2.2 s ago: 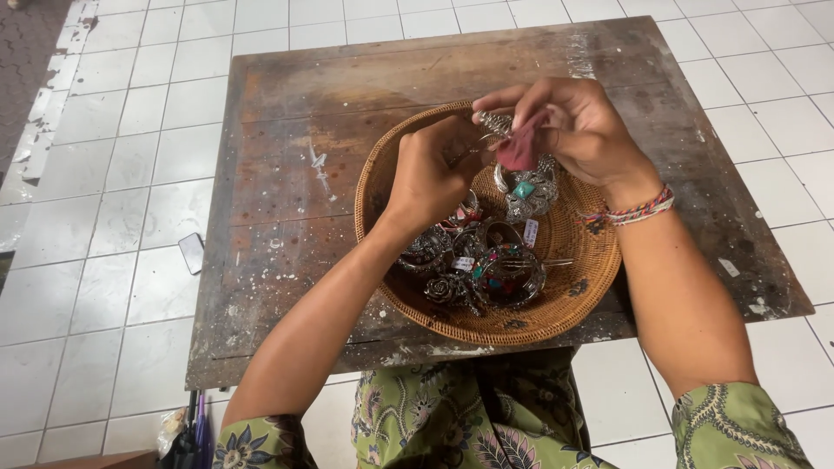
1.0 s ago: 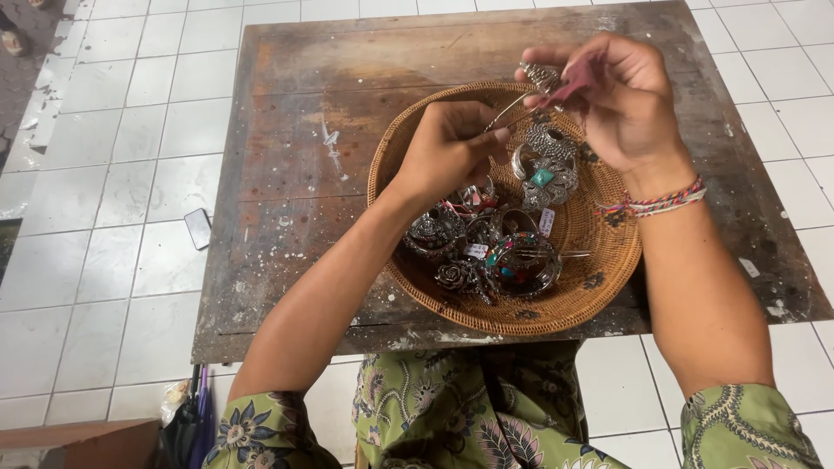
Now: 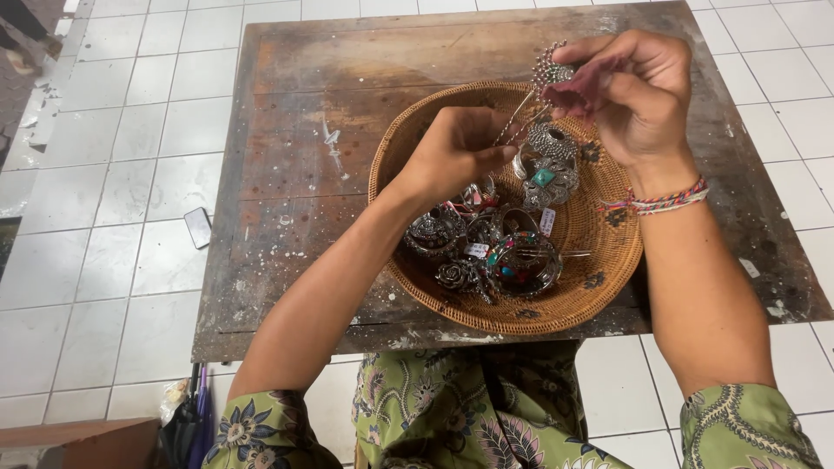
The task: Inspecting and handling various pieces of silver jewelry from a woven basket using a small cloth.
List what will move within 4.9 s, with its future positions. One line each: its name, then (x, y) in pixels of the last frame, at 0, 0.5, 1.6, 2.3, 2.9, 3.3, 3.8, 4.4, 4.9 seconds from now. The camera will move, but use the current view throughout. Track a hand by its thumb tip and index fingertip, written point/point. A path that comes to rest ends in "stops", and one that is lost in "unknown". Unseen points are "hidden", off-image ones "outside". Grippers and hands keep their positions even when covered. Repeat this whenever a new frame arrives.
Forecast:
silver bangle with beaded dome ornament: (549, 73) (550, 60) (505, 93) (512, 122) (507, 133) (502, 119) (496, 102) (504, 107) (514, 112)
small maroon polishing cloth: (581, 86) (561, 88) (562, 84) (535, 105) (522, 115) (517, 119) (542, 90) (552, 99) (532, 132)
left hand: (515, 155)/(518, 146) (512, 140)/(523, 131) (493, 103)/(511, 110) (502, 108)/(523, 127) (508, 112)/(528, 109) (506, 115)/(517, 120) (493, 97)/(485, 122) (490, 98)/(502, 127) (509, 116)/(502, 144)
right hand: (600, 79)/(593, 75) (572, 88)/(587, 74) (569, 80)/(580, 69) (526, 100)/(527, 80) (519, 119)/(528, 116) (518, 129)/(519, 91) (551, 73)/(556, 69) (563, 58)/(557, 70) (512, 127)/(536, 108)

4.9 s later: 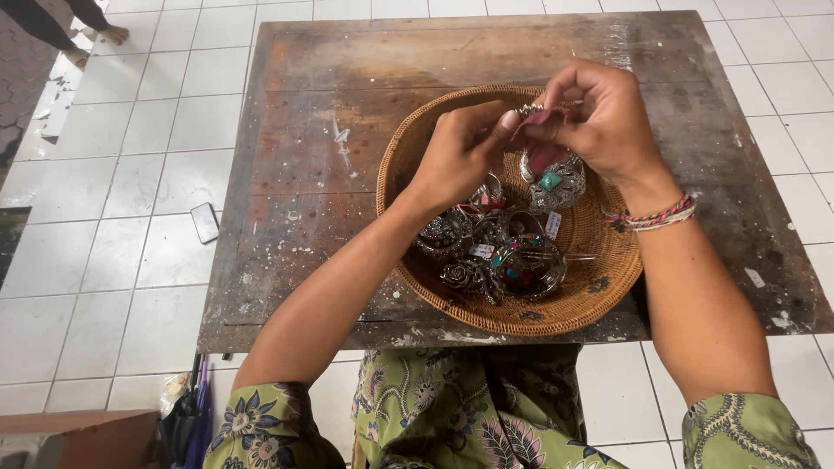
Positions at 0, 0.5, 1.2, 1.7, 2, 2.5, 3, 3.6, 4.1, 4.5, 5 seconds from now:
silver bangle with beaded dome ornament: (525, 115) (511, 114) (521, 125) (518, 124) (519, 115) (520, 118) (514, 121) stops
small maroon polishing cloth: (542, 135) (542, 104) (546, 93) (544, 111) (564, 74) (560, 69) (531, 115) (534, 98) (544, 111) (542, 97) (534, 100)
left hand: (520, 119)/(511, 147) (506, 102)/(498, 138) (518, 117)/(505, 148) (513, 111)/(505, 142) (508, 108)/(497, 142) (509, 108)/(495, 144) (514, 109)/(505, 141) (514, 142)/(519, 109) (506, 144)/(514, 111) (517, 136)/(519, 111) (525, 140)/(527, 117)
right hand: (522, 130)/(546, 112) (554, 101)/(564, 82) (536, 103)/(545, 97) (524, 121)/(532, 89) (557, 74)/(563, 72) (560, 79)/(569, 68) (512, 122)/(525, 115) (530, 94)/(538, 92) (527, 102)/(529, 107) (538, 88)/(542, 92) (542, 93)/(546, 86)

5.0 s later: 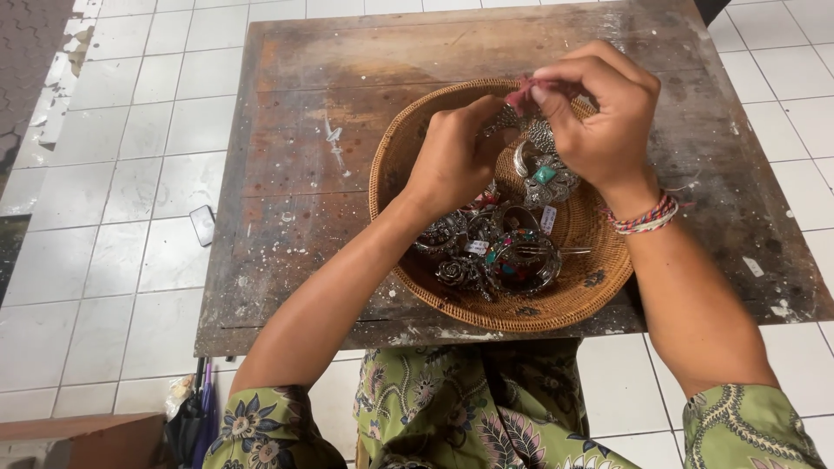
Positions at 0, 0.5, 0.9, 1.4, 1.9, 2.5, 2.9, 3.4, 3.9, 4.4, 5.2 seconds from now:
silver bangle with beaded dome ornament: (504, 119) (502, 104) (498, 125) (505, 127) (505, 128) (515, 110) (505, 110) (502, 105) (509, 108) (515, 105) (498, 104)
small maroon polishing cloth: (524, 94) (515, 138) (530, 101) (535, 104) (536, 107) (550, 72) (537, 87) (560, 90) (584, 61) (580, 55) (576, 74)
left hand: (516, 134)/(518, 111) (493, 130)/(502, 125) (510, 131)/(512, 109) (509, 135)/(515, 113) (502, 137)/(517, 110) (511, 127)/(510, 110) (507, 122)/(505, 96) (504, 118)/(502, 97) (507, 121)/(511, 99) (503, 117)/(514, 104) (503, 117)/(497, 95)
right hand: (531, 86)/(535, 79) (502, 137)/(500, 144) (505, 105)/(509, 91) (516, 117)/(520, 105) (515, 118)/(522, 109) (548, 62)/(550, 61) (526, 97)/(533, 84) (560, 67)/(562, 67) (580, 58)/(595, 44) (584, 59)/(604, 46) (580, 80)/(594, 49)

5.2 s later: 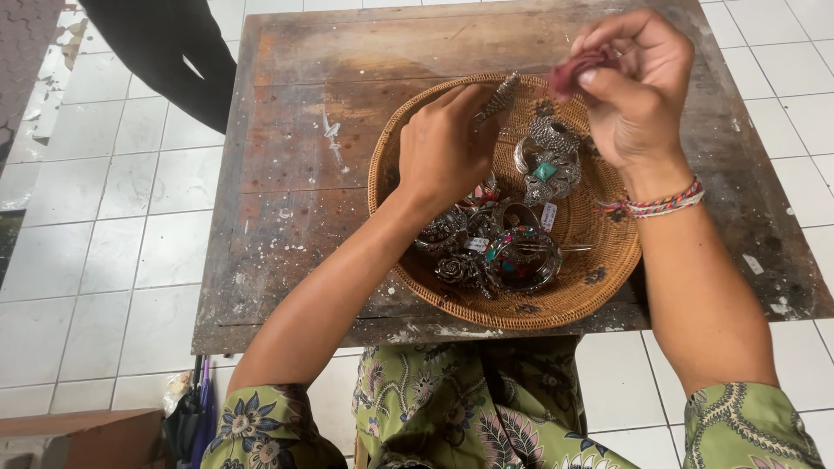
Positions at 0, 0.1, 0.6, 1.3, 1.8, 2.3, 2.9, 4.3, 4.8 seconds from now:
silver bangle with beaded dome ornament: (498, 99) (508, 95) (511, 97) (511, 105) (517, 108) (517, 110) (492, 89) (500, 95) (507, 121)
small maroon polishing cloth: (577, 69) (557, 82) (565, 48) (539, 83) (552, 83) (552, 109) (535, 97) (552, 75) (531, 93)
left hand: (504, 113)/(497, 90) (502, 114)/(504, 93) (511, 117)/(510, 93) (510, 119)/(521, 93) (515, 123)/(522, 94) (513, 123)/(518, 99) (505, 107)/(478, 121) (508, 115)/(502, 105) (508, 126)/(518, 105)
right hand: (581, 76)/(597, 44) (551, 78)/(570, 58) (583, 31)/(592, 45) (544, 89)/(543, 60) (562, 63)/(547, 66) (538, 96)/(546, 86) (541, 95)/(543, 90) (537, 82)/(563, 63) (521, 104)/(523, 86)

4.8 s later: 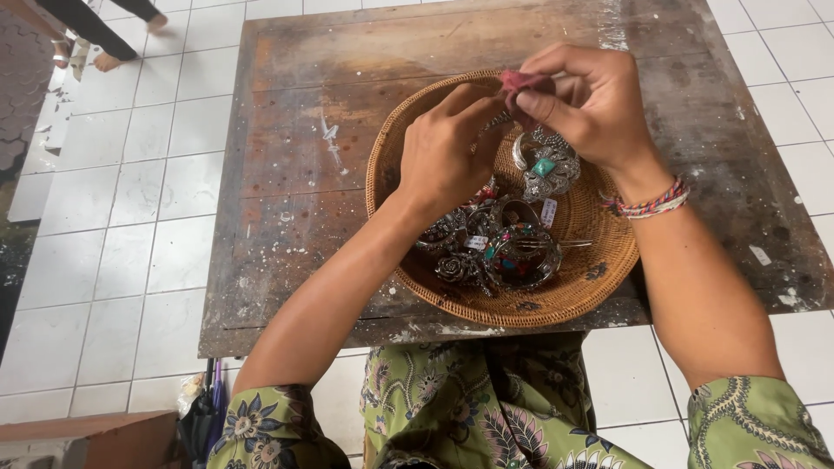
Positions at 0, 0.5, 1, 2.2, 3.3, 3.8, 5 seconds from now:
small maroon polishing cloth: (524, 89) (530, 88) (534, 92) (535, 93) (537, 94) (540, 96) (543, 102)
right hand: (514, 99)/(516, 81) (523, 99)/(524, 83) (527, 94)/(531, 85) (534, 92)/(530, 86) (530, 86)/(528, 82) (536, 93)/(533, 84) (538, 95)/(545, 103)

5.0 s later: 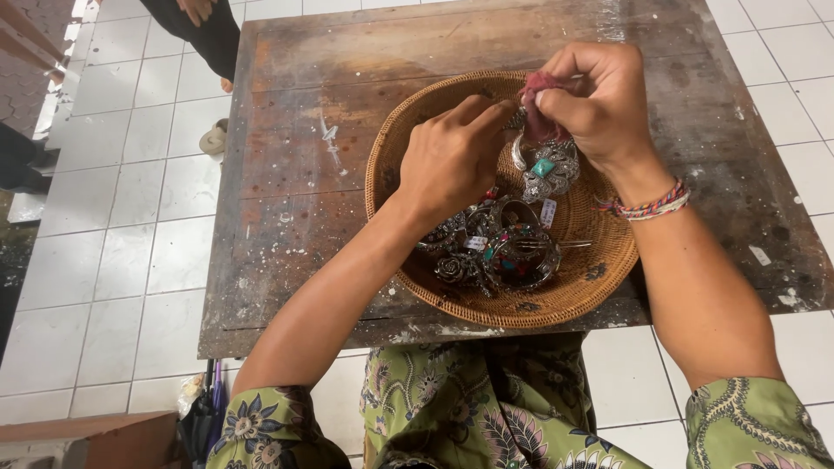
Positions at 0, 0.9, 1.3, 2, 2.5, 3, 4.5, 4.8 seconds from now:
silver bangle with beaded dome ornament: (515, 115) (501, 102) (498, 96) (489, 103) (503, 104) (479, 115) (484, 116) (487, 119)
small maroon polishing cloth: (542, 103) (541, 81) (565, 63) (540, 96) (550, 89) (502, 91) (511, 94) (515, 96)
left hand: (507, 129)/(515, 105) (506, 117)/(503, 94) (498, 114)/(499, 86) (500, 117)/(504, 99) (509, 122)/(516, 104) (491, 122)/(497, 111) (500, 122)/(500, 118) (503, 127)/(506, 114)
right hand: (537, 96)/(544, 104) (531, 82)/(562, 75) (555, 37)/(566, 33) (520, 100)/(534, 87) (517, 82)/(527, 77) (492, 113)/(495, 85) (493, 102)/(510, 99) (496, 105)/(515, 106)

